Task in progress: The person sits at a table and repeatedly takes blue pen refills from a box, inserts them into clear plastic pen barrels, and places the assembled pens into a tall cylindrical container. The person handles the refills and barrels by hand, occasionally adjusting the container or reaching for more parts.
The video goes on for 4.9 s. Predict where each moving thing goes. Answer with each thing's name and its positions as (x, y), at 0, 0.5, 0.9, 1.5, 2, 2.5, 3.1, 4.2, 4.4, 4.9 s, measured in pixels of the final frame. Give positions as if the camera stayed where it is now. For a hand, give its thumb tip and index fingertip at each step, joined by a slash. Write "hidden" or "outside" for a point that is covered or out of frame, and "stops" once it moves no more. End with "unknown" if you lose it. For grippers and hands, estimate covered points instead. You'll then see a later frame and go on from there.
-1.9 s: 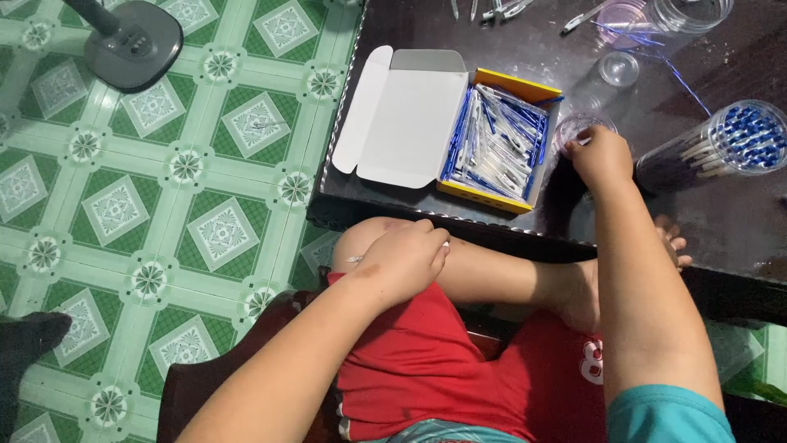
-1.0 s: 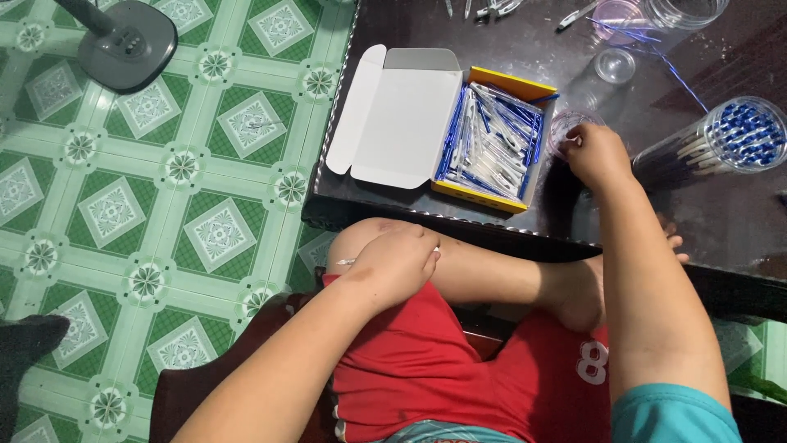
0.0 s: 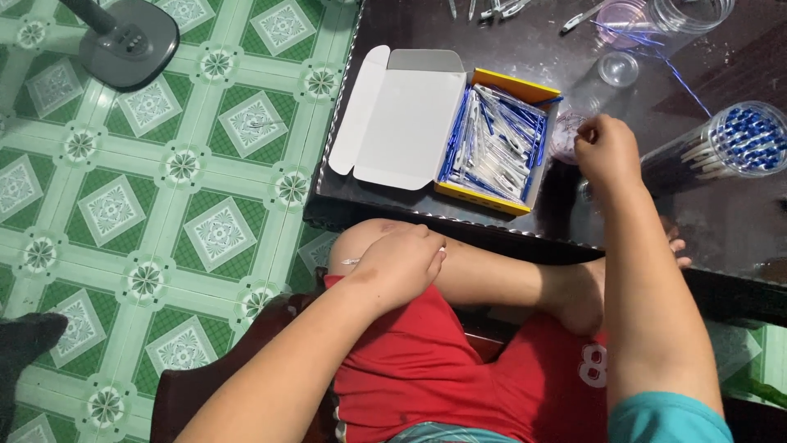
clear pen barrel with white clip: (396, 256) (438, 249) (440, 251) (444, 251) (438, 242) (445, 250) (446, 251) (455, 264) stops
blue pen refill: hidden hidden hidden hidden hidden (531, 252) (528, 252) (480, 264) (477, 265) (470, 257)
left hand: (441, 252)/(436, 251) (466, 242)/(473, 238) (465, 247)/(473, 245) (469, 250)/(478, 248) (457, 241)/(468, 240) (462, 254)/(482, 250) (461, 255)/(483, 250) (475, 265)/(483, 260) (473, 266)/(480, 260) (462, 263)/(472, 249)
right hand: (578, 140)/(582, 135) (482, 244)/(477, 240) (472, 249)/(466, 241) (543, 158)/(551, 154) (579, 187)/(576, 186) (586, 255)/(589, 257) (586, 252)/(584, 249) (493, 193)/(490, 190) stops

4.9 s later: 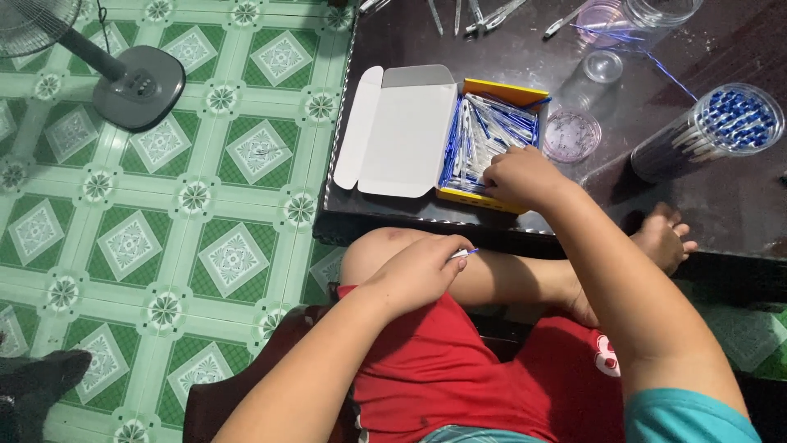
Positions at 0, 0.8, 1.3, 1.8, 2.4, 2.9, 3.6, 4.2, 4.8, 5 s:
clear pen barrel with white clip: (456, 255) (446, 237) (447, 239) (445, 238) (442, 233) (450, 242) (454, 261) (472, 253) (466, 261) (467, 258)
blue pen refill: (472, 251) (462, 230) (462, 232) (459, 232) (459, 225) hidden hidden hidden hidden hidden
blue pen end piece: hidden hidden hidden hidden (504, 186) (493, 226) (465, 251) (485, 251) hidden hidden
left hand: (465, 256)/(474, 244) (452, 240)/(464, 224) (452, 241)/(462, 225) (451, 240)/(460, 225) (451, 234)/(463, 218) (460, 244)/(475, 228) (457, 266)/(463, 258) (448, 269)/(470, 243) (470, 274)/(464, 263) (463, 273)/(465, 248)
right hand: (487, 192)/(490, 189) (496, 190)/(491, 180) (497, 177)/(491, 170) (502, 194)/(483, 188) (510, 182)/(511, 172) (511, 223)/(518, 215) (467, 259)/(459, 238) (487, 250)/(482, 244) (480, 237)/(484, 276) (484, 239)/(487, 279)

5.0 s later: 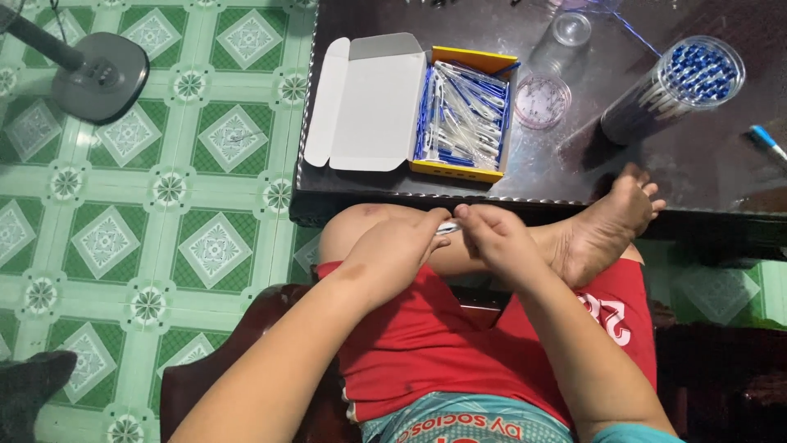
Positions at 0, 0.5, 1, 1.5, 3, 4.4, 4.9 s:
clear pen barrel with white clip: (445, 228) (441, 235) (440, 241) (443, 241) (450, 241) (779, 65) (722, 83)
left hand: (441, 242)/(442, 218) (444, 247)/(446, 227) (435, 254)/(432, 243) (435, 256)/(432, 246) (440, 259)/(434, 253) (448, 271)/(431, 279) (422, 268)/(416, 274)
right hand: (461, 208)/(466, 248) (470, 230)/(464, 215) (464, 229)/(454, 220) (466, 220)/(457, 212) (470, 211)/(459, 205) outside (751, 66)/(736, 72)

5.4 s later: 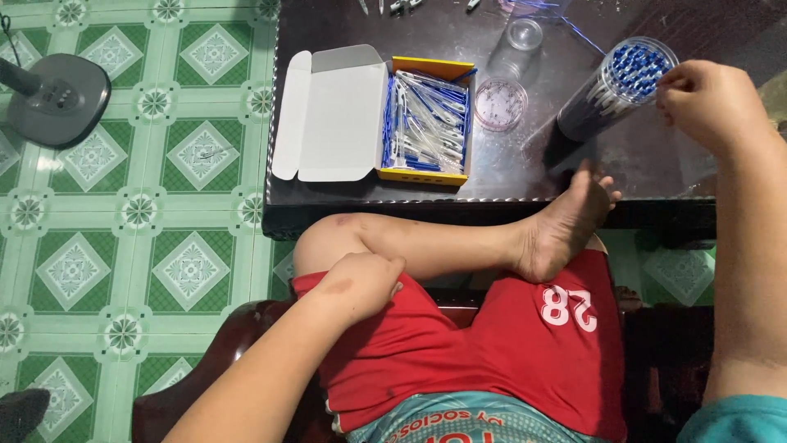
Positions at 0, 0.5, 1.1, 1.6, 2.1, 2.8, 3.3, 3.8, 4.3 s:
second clear pen barrel with white clip: hidden hidden hidden hidden (381, 200) (386, 208) (392, 219) (391, 222) (386, 223)
left hand: (398, 282)/(388, 279) (396, 282)/(387, 279) (397, 283)/(390, 275) (402, 272)/(397, 261) (391, 206)/(379, 188) (387, 219)/(395, 192) (392, 223)/(404, 205) (393, 224)/(402, 208) (394, 219)/(400, 210)
right hand: (670, 95)/(659, 93) (667, 100)/(652, 91) (652, 103)/(654, 89) (501, 145)/(491, 128) (413, 182)/(412, 176) (513, 117)/(515, 113) (500, 118)/(508, 114) (499, 119)/(506, 115) (514, 100)/(512, 91)

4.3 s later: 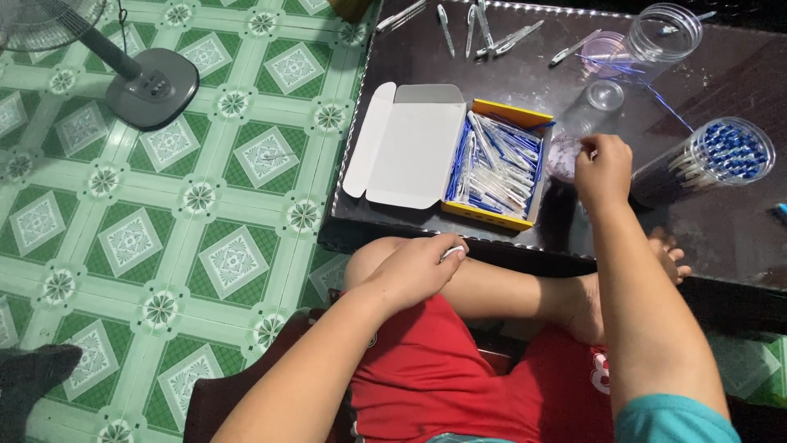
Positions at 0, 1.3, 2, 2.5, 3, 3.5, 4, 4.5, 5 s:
second clear pen barrel with white clip: (450, 252) (448, 255) (450, 257) (448, 248) (425, 227) (419, 220) (417, 228) (430, 237) (440, 244)
second blue pen refill: hidden hidden hidden hidden hidden hidden (527, 147) (524, 206) (520, 219)
left hand: (460, 250)/(464, 242) (462, 249)/(466, 253) (469, 254)/(479, 257) (464, 243)/(475, 248) (447, 219)/(459, 214) (434, 214)/(447, 214) (438, 212)/(449, 216) (452, 230)/(464, 227) (459, 241)/(473, 240)
right hand: (585, 154)/(584, 145) (488, 247)/(484, 242) (485, 250)/(478, 246) (476, 243)/(475, 205) (466, 164)/(461, 154) (468, 163)/(462, 155) (529, 152)/(531, 147) (537, 203)/(543, 196) (534, 215)/(540, 206)

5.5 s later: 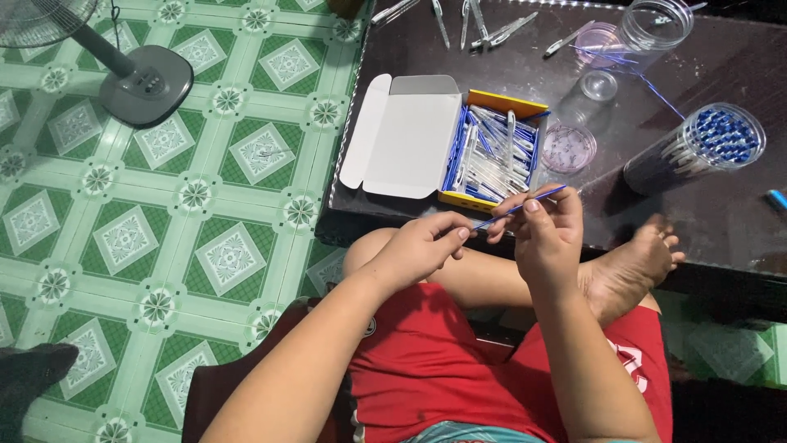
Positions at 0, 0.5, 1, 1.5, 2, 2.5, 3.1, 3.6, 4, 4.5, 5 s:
second clear pen barrel with white clip: (444, 233) (438, 226) (429, 220) (420, 215) (421, 242) (417, 239) (464, 242) (476, 255) (480, 255) (471, 261) (471, 264)
second blue pen refill: (519, 207) (463, 209) (457, 196) (439, 222) (420, 250) (415, 244) hidden hidden hidden hidden hidden
second blue pen end piece: hidden hidden hidden hidden hidden (484, 171) (489, 232) (496, 246) (495, 249) (487, 254) hidden
left hand: (463, 231)/(475, 231) (453, 223)/(462, 223) (445, 212)/(453, 216) (440, 201)/(451, 201) (427, 192)/(447, 179) (431, 199)/(449, 194) (465, 242)/(489, 225) (475, 257)/(498, 235) (473, 250)/(491, 249) (465, 254)/(475, 269) (462, 260)/(473, 270)
right hand: (532, 204)/(539, 194) (490, 198)/(486, 187) (472, 189)/(474, 184) (469, 191)/(467, 188) (467, 197)/(468, 197) (488, 179)/(484, 169) (505, 230)/(493, 226) (503, 240)/(505, 223) (502, 241)/(493, 245) (496, 246)/(484, 233) (487, 243)/(475, 232)

